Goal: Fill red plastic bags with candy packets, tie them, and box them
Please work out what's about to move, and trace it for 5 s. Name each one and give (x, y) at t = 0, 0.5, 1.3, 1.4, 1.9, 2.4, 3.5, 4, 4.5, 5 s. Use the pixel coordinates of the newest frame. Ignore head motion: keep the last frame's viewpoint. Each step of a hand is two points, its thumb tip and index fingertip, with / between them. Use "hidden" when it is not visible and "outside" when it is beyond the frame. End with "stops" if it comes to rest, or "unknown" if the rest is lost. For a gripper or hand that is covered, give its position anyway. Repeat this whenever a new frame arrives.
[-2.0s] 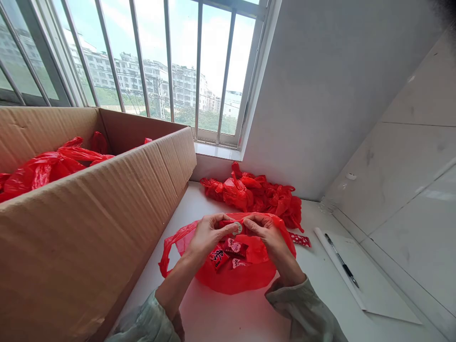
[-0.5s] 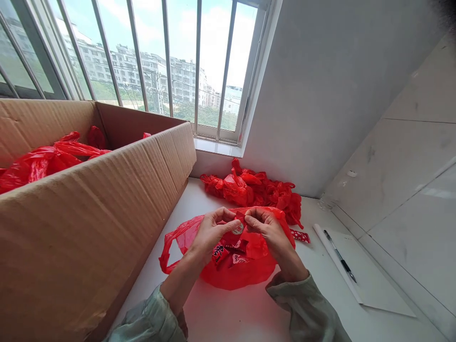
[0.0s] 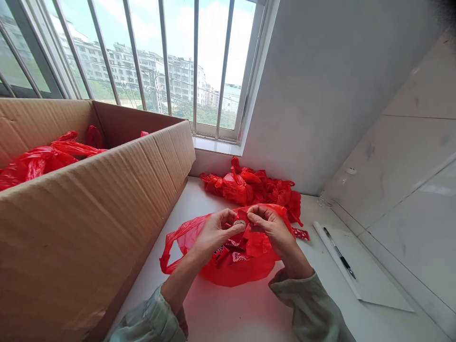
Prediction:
red candy packet with round emblem: (240, 221) (243, 228) (245, 224) (245, 225) (241, 225) (243, 226) hidden hidden (244, 242) (244, 242)
dark brown candy packet: hidden hidden hidden hidden hidden hidden (218, 231) (217, 234) (241, 228) (249, 221)
left hand: (247, 223)/(240, 224) (249, 232)/(241, 235) (253, 235)/(238, 240) (253, 236)/(242, 240) (247, 236)/(237, 239) (249, 235)/(239, 239) (205, 231)/(220, 231) unknown

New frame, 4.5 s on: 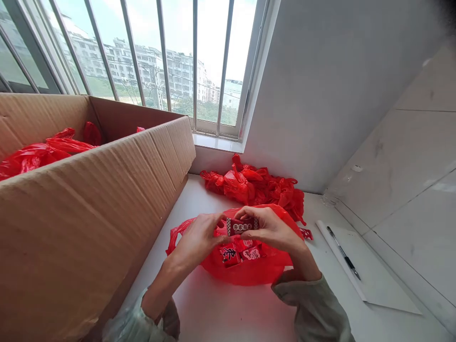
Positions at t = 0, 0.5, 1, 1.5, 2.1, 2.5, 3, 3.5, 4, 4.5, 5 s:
red plastic bag: (242, 255) (242, 255) (242, 255) (242, 255) (242, 255) (242, 255) (242, 255) (242, 255) (248, 244) stops
dark brown candy packet: (242, 227) (251, 221) (242, 226) (242, 223) (241, 222) (241, 221) (243, 225) (240, 235) (247, 231) stops
left hand: (235, 236)/(233, 231) (248, 219)/(234, 230) (243, 216)/(239, 221) (245, 214)/(239, 219) (244, 215)/(243, 218) (245, 211)/(244, 219) (241, 214)/(240, 218) (211, 239)/(211, 210) (214, 222)/(219, 209) (216, 217)/(221, 202) (220, 217)/(226, 206)
right hand: (244, 232)/(237, 225) (252, 217)/(251, 216) (245, 217)/(246, 223) (248, 211)/(248, 216) (245, 213)/(246, 218) (246, 210)/(248, 217) (243, 225)/(243, 228) (251, 225)/(245, 228) (224, 237)/(222, 236) (244, 232)/(241, 230) (241, 228)/(232, 225)

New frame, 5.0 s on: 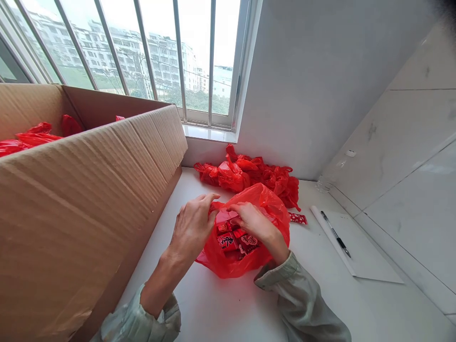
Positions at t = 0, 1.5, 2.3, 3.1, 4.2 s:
red plastic bag: (241, 235) (237, 236) (243, 244) (242, 238) (241, 236)
red candy packet with white design: (248, 239) (248, 239) (248, 239) hidden (297, 215)
left hand: (214, 209)/(220, 197) (213, 211)/(217, 198) (212, 223)/(208, 194) (206, 211)/(210, 191) (205, 228)/(225, 214)
right hand: (236, 218)/(227, 216) (232, 247)/(229, 239) (259, 268)/(237, 246) unknown

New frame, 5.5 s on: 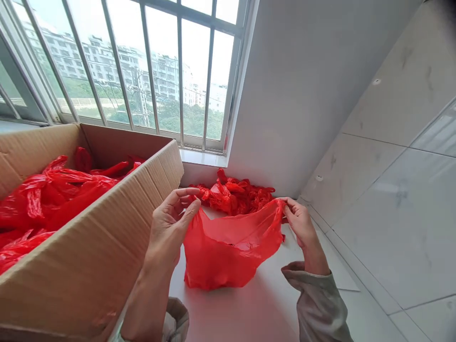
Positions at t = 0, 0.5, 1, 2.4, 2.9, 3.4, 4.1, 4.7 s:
left hand: (205, 199)/(199, 195) (212, 214)/(193, 188) (221, 240)/(213, 206) (236, 209)/(234, 218) (241, 241)/(243, 234) (231, 209)/(242, 224) (234, 231)/(235, 220) (230, 221)/(241, 214)
right hand: (279, 202)/(273, 204) (278, 217)/(268, 205) (272, 222)/(254, 213) (271, 200)/(274, 200) (231, 243)/(220, 234) (242, 223)/(241, 225) (225, 240)/(222, 207) (236, 208)/(234, 209)

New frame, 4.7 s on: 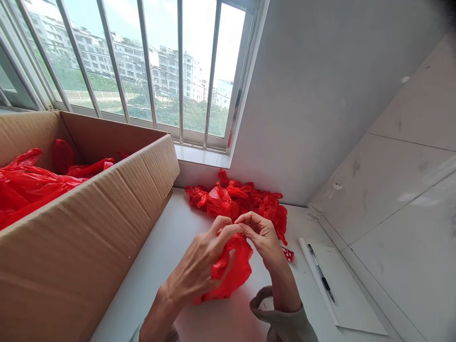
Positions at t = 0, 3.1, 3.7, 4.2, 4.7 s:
red plastic bag: (228, 266) (97, 170) stops
red plastic bag: (221, 201) hidden (220, 204) (234, 240) (213, 283)
right hand: (237, 226)/(234, 227) (125, 147)/(127, 151) (222, 215)/(225, 201) (242, 217)/(239, 219) (235, 257)/(233, 254)

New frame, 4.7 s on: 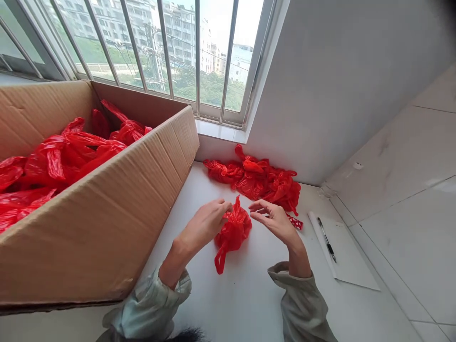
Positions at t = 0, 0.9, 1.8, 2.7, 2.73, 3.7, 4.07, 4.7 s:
red plastic bag: (233, 231) (233, 225) (231, 219) (239, 212) (239, 212) (244, 217) (245, 222) (238, 233)
left hand: (225, 218)/(229, 224) (213, 212)/(224, 212) (210, 202)/(220, 195) (223, 199)/(224, 197) (225, 204)/(227, 198) (228, 215)/(220, 235) (221, 216)/(204, 225) (221, 258)/(228, 239)
right hand: (251, 214)/(249, 213) (256, 232)/(256, 236) (261, 215)/(263, 220) (265, 205)/(264, 205) (264, 207)/(264, 203) (295, 201)/(298, 188) (290, 222)/(275, 213) (244, 223)/(236, 228)

